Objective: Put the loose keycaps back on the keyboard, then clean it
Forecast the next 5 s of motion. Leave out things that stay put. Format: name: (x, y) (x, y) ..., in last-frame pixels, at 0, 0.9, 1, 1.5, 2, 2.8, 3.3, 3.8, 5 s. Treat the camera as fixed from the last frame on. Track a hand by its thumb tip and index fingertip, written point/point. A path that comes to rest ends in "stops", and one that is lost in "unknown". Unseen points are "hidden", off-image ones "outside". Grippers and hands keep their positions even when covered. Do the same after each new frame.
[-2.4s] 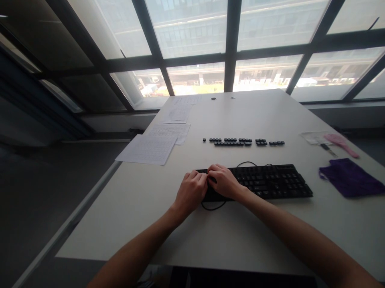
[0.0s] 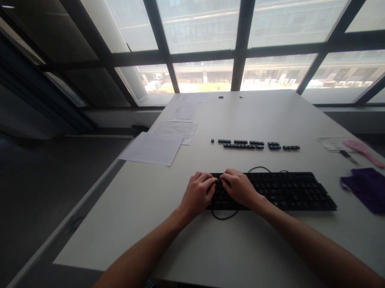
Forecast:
black keycap: (227, 146) (227, 146) (227, 146) (226, 147) (225, 149) (223, 177) (224, 176) (225, 176) hidden
left hand: (215, 185)/(219, 181) (214, 184)/(217, 178) (213, 183)/(216, 178) (210, 181)/(214, 177) (209, 179)/(213, 176) (219, 186)/(225, 179) (223, 180)/(224, 180) (223, 180)/(226, 179) (224, 185)/(227, 183)
right hand: (222, 179)/(220, 183) (231, 146)/(229, 145) (229, 145)/(228, 144) (225, 147)/(224, 149) (224, 149)/(221, 151) (225, 179)/(225, 186) (229, 180)/(223, 184) (228, 179)/(224, 180) (226, 183)/(226, 185)

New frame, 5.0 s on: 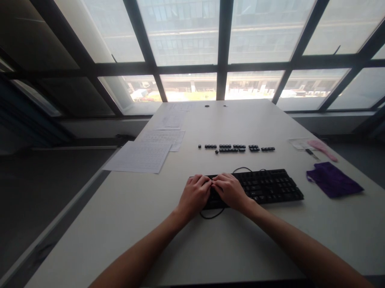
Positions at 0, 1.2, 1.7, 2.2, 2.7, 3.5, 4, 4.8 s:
black keycap: (217, 151) (216, 150) (218, 177) (219, 180) (221, 180) hidden hidden hidden
black keycap: (221, 150) (219, 149) (224, 173) (222, 180) (224, 179) hidden hidden hidden
left hand: (210, 188)/(213, 185) (217, 153)/(218, 151) (218, 179)/(221, 177) (218, 180)/(223, 181) (218, 184)/(222, 182) (219, 186)/(224, 182) (218, 179)/(222, 175) (224, 151)/(225, 150)
right hand: (212, 185)/(212, 188) (220, 150)/(219, 152) (224, 172)/(223, 174) (224, 180)/(222, 183) (225, 180)/(221, 186) (226, 183)/(222, 185) (229, 175)/(225, 176) (227, 149)/(226, 152)

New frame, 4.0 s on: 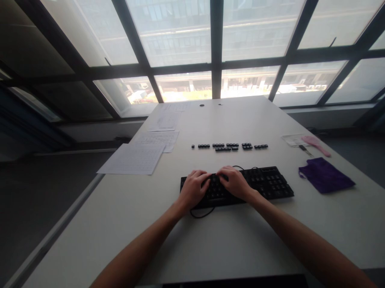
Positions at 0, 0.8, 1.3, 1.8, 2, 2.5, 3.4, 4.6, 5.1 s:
black keycap: (217, 150) (216, 148) (219, 179) (219, 179) (219, 179) hidden hidden hidden hidden
black keycap: (219, 150) (219, 147) (223, 174) (223, 176) (223, 178) hidden hidden hidden hidden
black keycap: hidden hidden (224, 148) (224, 148) (224, 148) (224, 148) (224, 148) (229, 175) (229, 176)
black keycap: hidden hidden (227, 148) (227, 148) (227, 148) (227, 148) (227, 148) (233, 175) (232, 176)
left hand: (209, 179)/(213, 174) (216, 150)/(218, 149) (219, 180)/(222, 178) (219, 179)/(222, 178) (219, 179)/(222, 178) (221, 181)/(223, 182) (218, 159)/(219, 156) (229, 177)/(231, 177) (228, 177)/(231, 177)
right hand: (220, 174)/(216, 175) (220, 147)/(219, 151) (224, 175)/(223, 176) (224, 178)/(222, 180) (224, 178)/(221, 181) (223, 180)/(222, 184) (230, 157)/(227, 157) (233, 176)/(231, 177) (233, 176)/(230, 180)

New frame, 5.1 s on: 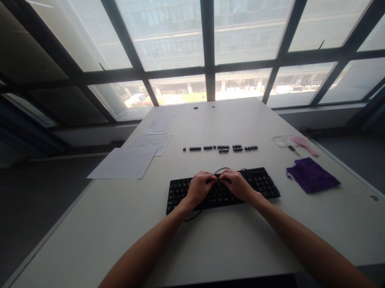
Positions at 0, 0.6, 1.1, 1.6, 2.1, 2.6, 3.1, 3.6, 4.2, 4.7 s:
black keycap: (220, 152) (220, 152) (220, 152) (220, 152) (220, 152) (220, 152) (220, 152) (220, 150) (223, 174) (224, 177)
wide black keycap: (226, 151) (226, 151) (226, 151) (226, 151) (226, 151) (226, 151) (226, 151) (225, 150) (230, 168) (231, 176)
left hand: (216, 180)/(219, 180) (217, 181)/(220, 182) (218, 181)/(220, 184) (218, 183)/(220, 185) (218, 184)/(219, 186) (217, 183)/(219, 184) (216, 164)/(218, 160) (220, 151)/(223, 151) (224, 176)/(227, 175) (225, 178)/(229, 179)
right hand: (221, 180)/(219, 183) (221, 180)/(218, 184) (221, 181)/(219, 185) (220, 182)/(218, 186) (221, 183)/(221, 187) (222, 181)/(221, 185) (232, 161)/(229, 159) (228, 150)/(224, 153) (233, 169)/(231, 169) (234, 176)/(231, 178)

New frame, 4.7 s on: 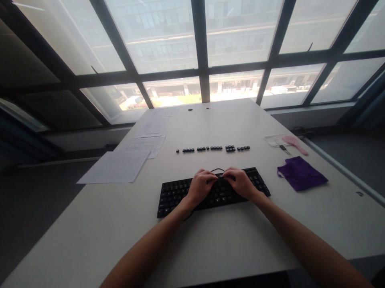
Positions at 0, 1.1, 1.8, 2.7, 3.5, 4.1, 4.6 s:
black keycap: (227, 150) (227, 150) (227, 150) (227, 150) (227, 152) (230, 175) (231, 177)
black keycap: (230, 150) (230, 150) (230, 150) (230, 150) (231, 152) (234, 174) (235, 175)
left hand: (217, 180)/(220, 180) (219, 186)/(222, 183) (221, 186)/(223, 179) (218, 166)/(220, 162) (227, 152)/(229, 154) (232, 177)/(232, 177) (231, 178)/(233, 179)
right hand: (225, 177)/(222, 179) (227, 182)/(222, 185) (232, 178)/(223, 179) (239, 158)/(234, 157) (231, 153)/(229, 155) (237, 175)/(235, 175) (237, 177)/(234, 179)

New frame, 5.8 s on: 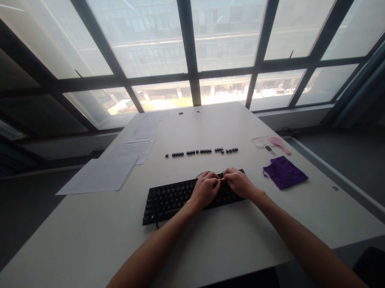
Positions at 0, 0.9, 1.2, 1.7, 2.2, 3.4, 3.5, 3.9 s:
black keycap: (222, 152) (222, 152) (222, 152) (222, 152) (226, 165) hidden hidden hidden
black keycap: (227, 151) (227, 151) (227, 151) (227, 151) (230, 160) (233, 176) stops
left hand: (221, 182)/(222, 185) (218, 175)/(220, 172) (221, 153)/(222, 152) (223, 152)/(224, 155) (226, 164)/(226, 163) (229, 180)/(231, 182) (230, 180)/(230, 183) (230, 180)/(228, 185)
right hand: (228, 179)/(223, 183) (232, 171)/(226, 172) (232, 151)/(229, 151) (228, 151)/(227, 154) (231, 160)/(230, 161) (239, 177)/(232, 181) stops

